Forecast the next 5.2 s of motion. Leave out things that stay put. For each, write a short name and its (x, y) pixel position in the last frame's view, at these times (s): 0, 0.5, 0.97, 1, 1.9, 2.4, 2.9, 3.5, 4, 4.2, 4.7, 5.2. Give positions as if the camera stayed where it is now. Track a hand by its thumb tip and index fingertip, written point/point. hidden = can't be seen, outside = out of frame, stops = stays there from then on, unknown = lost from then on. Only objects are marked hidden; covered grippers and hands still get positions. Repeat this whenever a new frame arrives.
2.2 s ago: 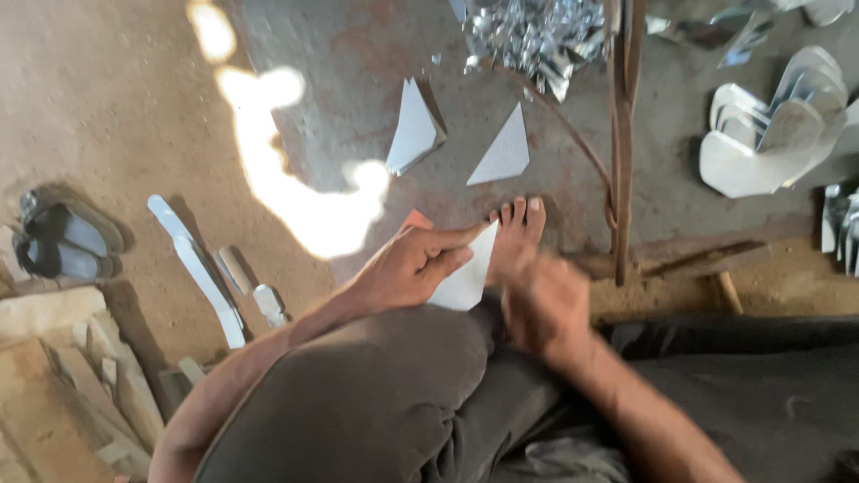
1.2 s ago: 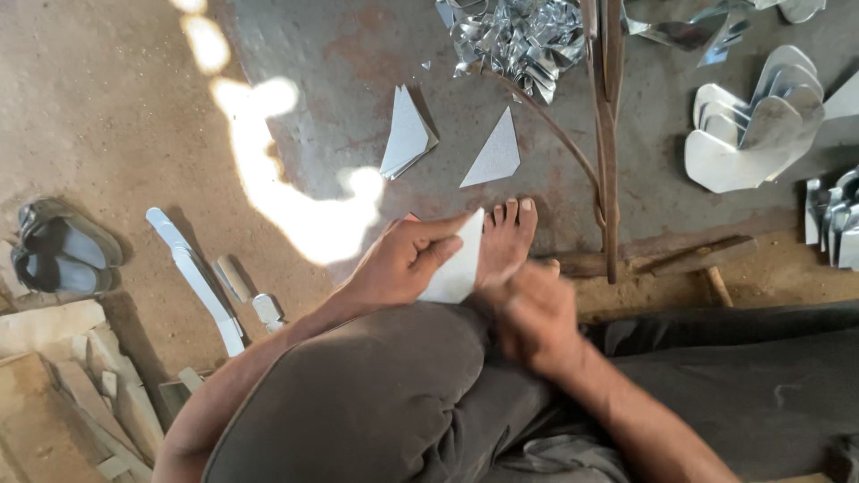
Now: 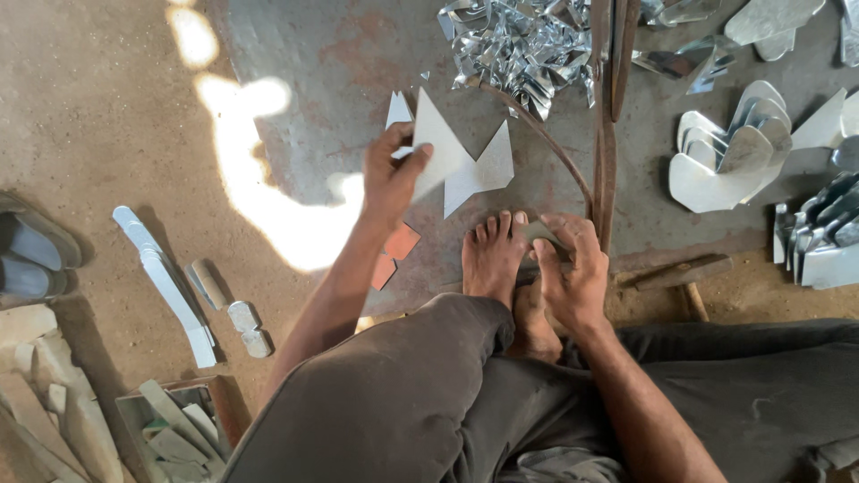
small dark deburring tool: (545, 233) (531, 199) (525, 181) (524, 180) (503, 202) (489, 216) (516, 227) (544, 238) (528, 258) (522, 265) (507, 284) (558, 273)
triangular sheet metal piece: (438, 148) (460, 165) (459, 177) (459, 177) (407, 184) (410, 185) (457, 169) (460, 213) (470, 278) (475, 272) (483, 195) (500, 142)
left hand: (437, 151)/(429, 114) (454, 176)/(439, 126) (446, 127)/(444, 85) (444, 122)/(446, 78) (419, 97)/(431, 35) (372, 119)/(392, 39) (510, 212)/(504, 184) (471, 170)/(449, 120) (459, 258)/(474, 228) (456, 258)/(472, 232) (455, 174)/(459, 152) (402, 153)/(372, 115)
right hand: (541, 242)/(547, 223) (530, 210)/(543, 187) (525, 195)/(535, 173) (525, 194)/(535, 172) (512, 193)/(512, 189) (504, 219)/(501, 212) (509, 200)/(507, 194) (546, 244)/(561, 223) (495, 289)/(484, 281) (494, 295)/(479, 280) (522, 291)/(518, 284) (559, 274)/(561, 256)

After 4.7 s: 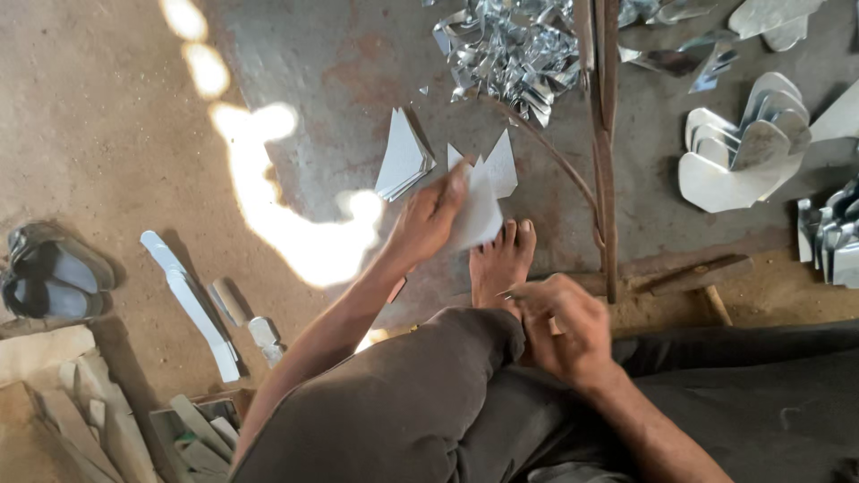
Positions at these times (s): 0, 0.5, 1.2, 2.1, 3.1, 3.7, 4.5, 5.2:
small dark deburring tool: (513, 295) (568, 281) hidden (563, 249) hidden (572, 277) (525, 216) (514, 239)
triangular sheet metal piece: (475, 212) (489, 159) (489, 159) (489, 159) (489, 159) hidden hidden hidden
triangular sheet metal piece: hidden (396, 149) (453, 198) (461, 243) (469, 267) (507, 155) stops
triangular sheet metal piece: hidden hidden hidden hidden hidden (404, 152) (463, 196) (460, 201)
left hand: (459, 186)/(463, 163) (408, 166)/(376, 132) (395, 165)/(431, 103) (488, 222)/(474, 163) (462, 234)/(472, 228) (412, 168)/(376, 132) (446, 156)/(451, 103) (378, 149)/(476, 156)
right hand: (529, 302)/(523, 294) (569, 282)/(570, 263) (512, 244)/(508, 249) (562, 258)/(572, 239) (503, 325)/(511, 328) (573, 275)/(575, 254) (523, 226)/(529, 205) (516, 240)/(516, 227)

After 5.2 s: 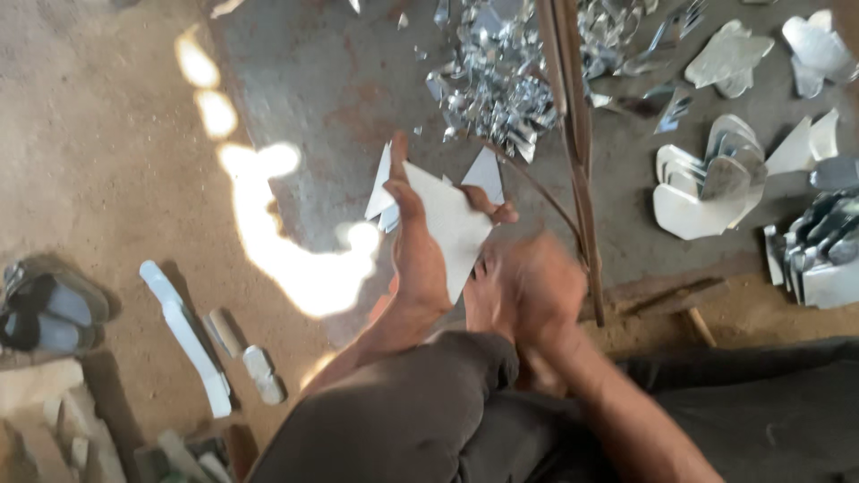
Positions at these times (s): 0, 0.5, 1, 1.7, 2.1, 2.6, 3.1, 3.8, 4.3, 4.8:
small dark deburring tool: (504, 265) (497, 281) hidden hidden (544, 306) (566, 308) (550, 287) (494, 241) (494, 243) (487, 253)
triangular sheet metal piece: (454, 228) (445, 215) (450, 323) (462, 320) (460, 190) stops
triangular sheet metal piece: hidden hidden hidden hidden hidden (386, 178) (398, 196) (457, 225) (454, 241) (448, 222)
left hand: (378, 183)/(467, 189) (394, 179)/(450, 173) (452, 293)/(463, 266) (447, 297)/(463, 278) (426, 196)/(408, 173) (387, 193)/(366, 180) (403, 198)/(397, 191) (414, 177)/(449, 154) (394, 196)/(467, 193) (384, 189)/(417, 150)
right hand: (507, 267)/(506, 255) (499, 285)/(488, 263) (486, 311)/(470, 298) (496, 328)/(487, 323) (541, 300)/(544, 290) (560, 306)/(562, 290) (543, 289)/(543, 269) (498, 268)/(500, 269) (504, 268)/(495, 249) (482, 293)/(463, 277)

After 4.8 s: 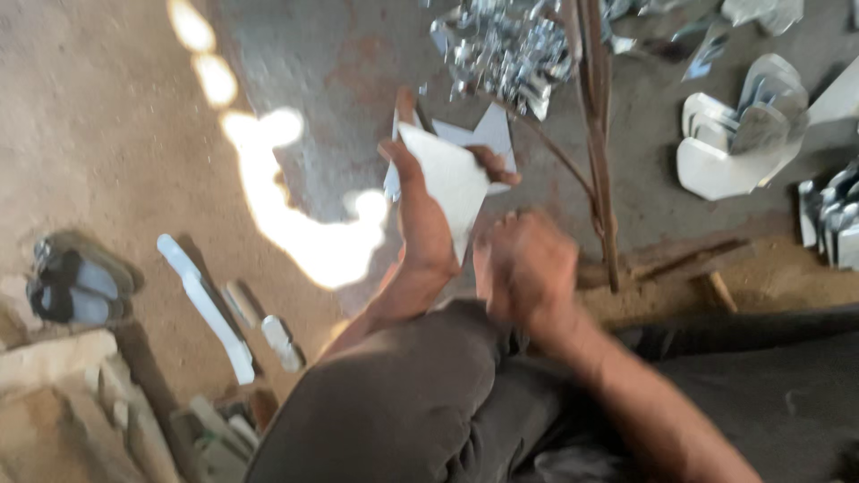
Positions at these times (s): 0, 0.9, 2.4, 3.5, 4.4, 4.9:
small dark deburring tool: (495, 217) (485, 234) (565, 259) hidden (548, 264) (476, 309)
triangular sheet metal piece: (454, 185) (451, 288) (497, 153) stops
triangular sheet metal piece: hidden hidden (420, 153) (466, 191) (467, 261) (479, 297)
left hand: (383, 152)/(419, 108) (462, 255)/(471, 230) (418, 157)/(413, 129) (388, 155)/(447, 136) (455, 217)/(456, 191) (455, 255)/(470, 230)
right hand: (490, 259)/(469, 243) (497, 257)/(489, 243) (555, 260)/(560, 240) (493, 236)/(485, 222) (546, 277)/(561, 246) (499, 288)/(484, 285)

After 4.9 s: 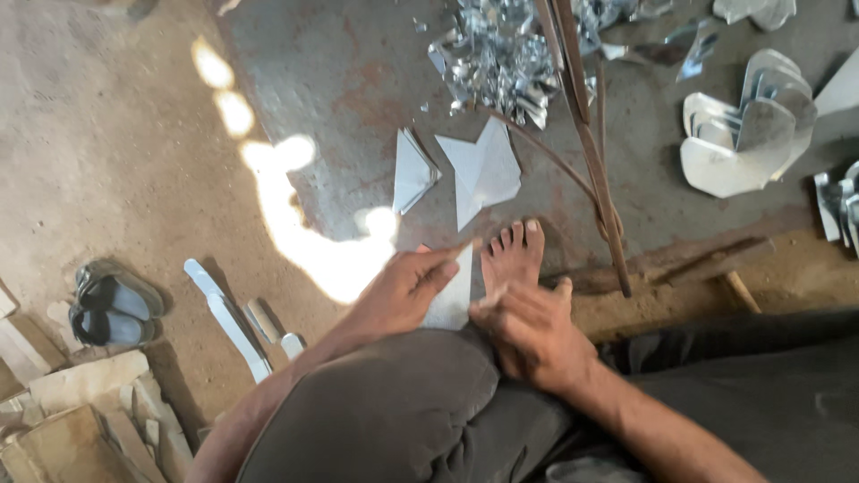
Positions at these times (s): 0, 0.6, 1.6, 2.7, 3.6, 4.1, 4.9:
small dark deburring tool: (481, 317) (480, 325) hidden (473, 266) (519, 261) hidden hidden
triangular sheet metal piece: (451, 295) (455, 280) (483, 164) stops
triangular sheet metal piece: hidden hidden (406, 179) (447, 201) (448, 204) (461, 299) (467, 296)
left hand: (460, 265)/(474, 240) (454, 239)/(461, 240) (421, 174)/(409, 153) (398, 164)/(418, 111) (424, 157)/(446, 141) (469, 268)/(479, 242) (465, 266)/(476, 255)
right hand: (503, 295)/(487, 293) (504, 330)/(483, 313) (565, 280)/(568, 260) (507, 253)/(501, 250) (521, 270)/(523, 247) (498, 284)/(488, 278) (502, 259)/(509, 258)

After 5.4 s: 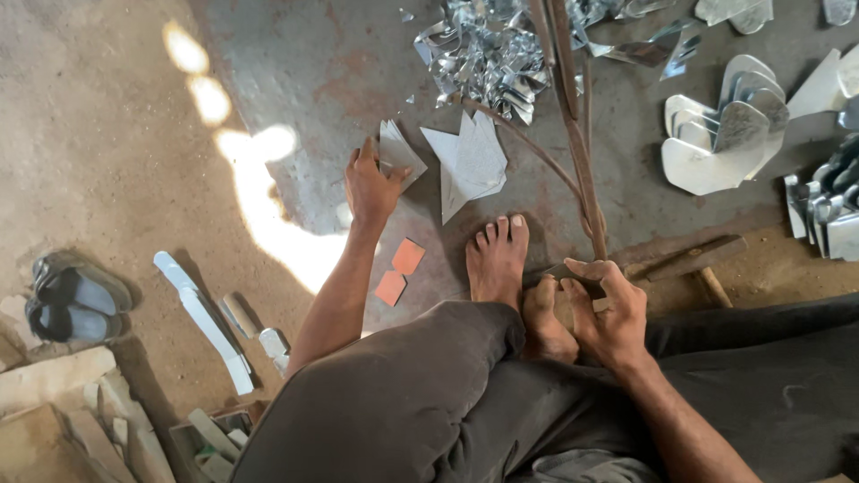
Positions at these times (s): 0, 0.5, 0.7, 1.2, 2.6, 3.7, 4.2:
small dark deburring tool: (570, 275) (518, 241) (496, 214) (497, 195) hidden (553, 262) (535, 233)
triangular sheet metal piece: (400, 157) (419, 191) (443, 197) (446, 200) (434, 276) (461, 160) (461, 160)
left hand: (400, 164)/(372, 127) (406, 184)/(398, 128) (430, 165)/(423, 100) (382, 135)/(460, 155) (444, 247)/(459, 221) (406, 169)/(377, 144) (397, 162)/(387, 146)
right hand: (569, 278)/(577, 266) (516, 253)/(529, 224) (492, 220)/(497, 201) (489, 217)/(489, 195) (491, 308)/(471, 304) (548, 267)/(550, 250) (528, 244)/(534, 225)

